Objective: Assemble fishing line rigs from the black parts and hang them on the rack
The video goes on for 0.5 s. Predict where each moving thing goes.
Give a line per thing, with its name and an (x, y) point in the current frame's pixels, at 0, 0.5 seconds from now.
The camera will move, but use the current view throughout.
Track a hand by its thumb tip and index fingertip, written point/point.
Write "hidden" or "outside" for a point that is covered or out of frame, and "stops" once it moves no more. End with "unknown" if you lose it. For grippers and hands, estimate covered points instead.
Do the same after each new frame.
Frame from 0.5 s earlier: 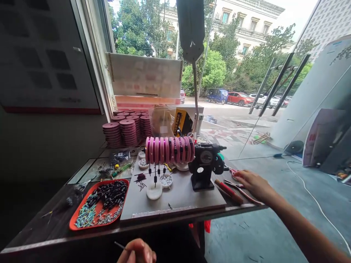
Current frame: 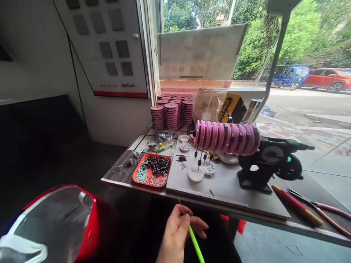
pink-handled scissors: (273, 202) (224, 238)
green-handled needle tool: (194, 240) (187, 248)
left hand: (193, 211)/(193, 216) (188, 218)/(190, 230)

